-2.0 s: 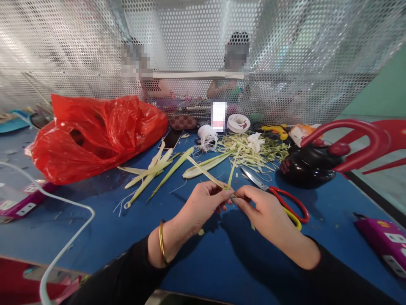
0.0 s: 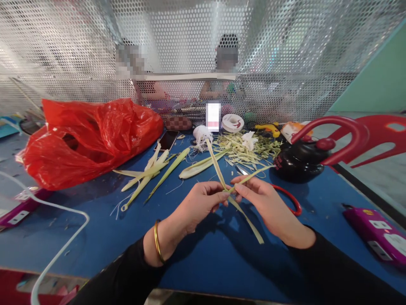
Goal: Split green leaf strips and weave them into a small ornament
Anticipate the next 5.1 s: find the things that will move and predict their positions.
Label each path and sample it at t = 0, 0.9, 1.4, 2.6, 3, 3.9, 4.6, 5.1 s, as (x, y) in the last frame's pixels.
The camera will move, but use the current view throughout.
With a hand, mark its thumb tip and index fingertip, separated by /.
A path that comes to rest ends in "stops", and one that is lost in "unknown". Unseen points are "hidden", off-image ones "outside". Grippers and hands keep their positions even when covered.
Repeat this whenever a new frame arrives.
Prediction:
knotted pale green leaf strips: (228, 191) (230, 199) (232, 201) (226, 185) (225, 184) (226, 191) (227, 188) (232, 192)
left hand: (236, 192)/(235, 197) (238, 201)/(233, 210) (237, 207)/(237, 221) (231, 188)/(229, 186) (229, 186)/(227, 184) (235, 189)/(229, 197) (229, 183)/(230, 188) (238, 194)/(236, 198)
right hand: (235, 184)/(235, 189) (241, 184)/(251, 200) (235, 192)/(239, 201) (228, 202)/(229, 214) (227, 202)/(230, 215) (238, 191)/(243, 208) (235, 189)/(238, 205) (236, 185)/(238, 194)

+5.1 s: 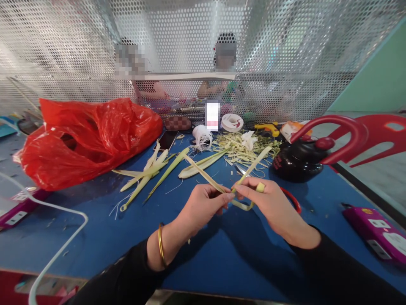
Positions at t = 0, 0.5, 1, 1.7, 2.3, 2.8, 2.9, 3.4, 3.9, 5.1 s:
knotted pale green leaf strips: (231, 191) (232, 201) (234, 196) (239, 201) (231, 191) stops
left hand: (237, 194)/(235, 198) (238, 210)/(235, 216) (235, 190)/(238, 201) (241, 201)/(239, 211) (233, 188)/(233, 198) (235, 189)/(232, 195) (235, 190)/(231, 197) (232, 190)/(229, 199) (236, 192)/(233, 192) (234, 192)/(232, 194)
right hand: (236, 184)/(237, 194) (233, 191)/(239, 204) (239, 182)/(246, 197) (232, 192)/(234, 198) (235, 182)/(234, 184) (232, 191)/(235, 202) (232, 191)/(233, 202) (232, 195)/(233, 206) (231, 194)/(235, 205) (229, 193)/(228, 199)

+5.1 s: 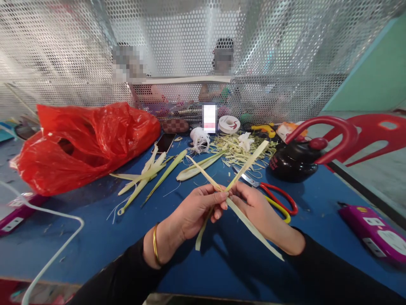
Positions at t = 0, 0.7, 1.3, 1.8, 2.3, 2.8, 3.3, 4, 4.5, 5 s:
knotted pale green leaf strips: (226, 191) (226, 193) (225, 195) (224, 194) (221, 190) (224, 206) (218, 199) (216, 189) (217, 191) (225, 193)
left hand: (230, 194)/(229, 196) (226, 190)/(230, 195) (228, 196)/(231, 197) (229, 194)/(232, 200) (221, 184)/(230, 191) (234, 213)/(237, 226) (222, 186)/(225, 197) (219, 193)/(223, 179) (219, 188)/(223, 183) (229, 193)/(233, 190)
right hand: (225, 195)/(225, 200) (228, 193)/(229, 203) (227, 196)/(231, 206) (226, 195)/(232, 207) (235, 182)/(229, 187) (227, 198)/(227, 190) (223, 212)/(218, 216) (226, 201)/(223, 206) (219, 210)/(213, 208) (231, 191)/(232, 197)

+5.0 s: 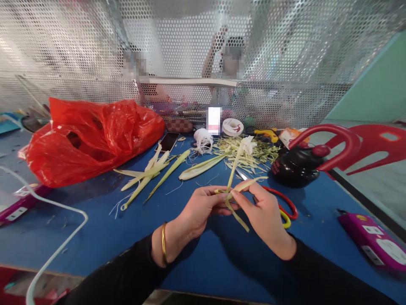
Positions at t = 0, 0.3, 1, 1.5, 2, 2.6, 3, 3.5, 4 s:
left hand: (232, 194)/(236, 192) (237, 198)/(238, 194) (225, 189)/(223, 189) (236, 204)/(233, 203) (239, 200)/(240, 204) (228, 187)/(226, 191) (228, 188)/(226, 194) (230, 193)/(229, 197) (230, 193)/(226, 195)
right hand: (234, 192)/(235, 198) (235, 187)/(238, 194) (229, 202)/(220, 200) (233, 195)/(236, 204) (238, 188)/(243, 200) (234, 198)/(232, 189) (248, 194)/(235, 197) (250, 181)/(248, 190) (237, 194)/(243, 206)

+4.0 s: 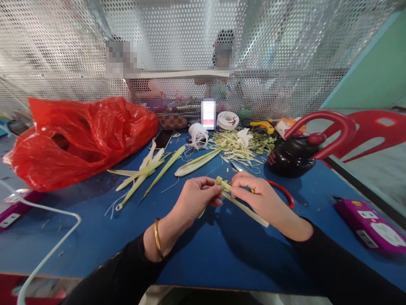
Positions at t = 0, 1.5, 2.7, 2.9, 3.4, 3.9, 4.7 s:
knotted pale green leaf strips: (224, 188) (225, 187) (226, 189) (228, 192) (231, 201) (222, 185) (224, 187)
left hand: (225, 187)/(221, 189) (230, 189)/(228, 188) (231, 192)/(226, 192) (231, 195)/(228, 195) (234, 204)/(233, 205) (221, 183)/(218, 186) (227, 186)/(224, 188)
right hand: (232, 188)/(238, 200) (232, 183)/(232, 188) (232, 184)/(232, 186) (233, 182)/(230, 187) (230, 184)/(233, 191) (243, 199)/(235, 200) (235, 189)/(243, 199)

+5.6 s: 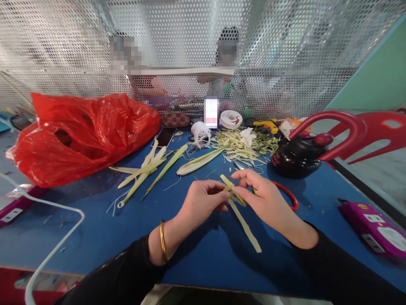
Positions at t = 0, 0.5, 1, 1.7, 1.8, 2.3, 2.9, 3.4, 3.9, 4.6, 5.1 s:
knotted pale green leaf strips: (231, 191) (238, 206) (240, 205) (240, 203) (240, 203) (239, 208) (236, 213) (212, 176) (221, 181) (219, 181) (225, 185)
left hand: (234, 194)/(233, 196) (238, 209)/(239, 214) (242, 211)/(243, 217) (245, 207)/(243, 212) (246, 206)/(241, 213) (243, 212)/(238, 219) (246, 214)/(242, 219) (218, 171)/(219, 177) (229, 178)/(226, 187) (224, 177)/(223, 180) (229, 182)/(228, 185)
right hand: (234, 187)/(233, 184) (237, 183)/(240, 192) (255, 165)/(256, 173) (251, 167)/(249, 173) (249, 168)/(248, 174) (235, 184)/(234, 189) (230, 193)/(226, 197) (224, 193)/(223, 199) (217, 197)/(218, 209) (220, 215)/(226, 225) (217, 202)/(219, 217)

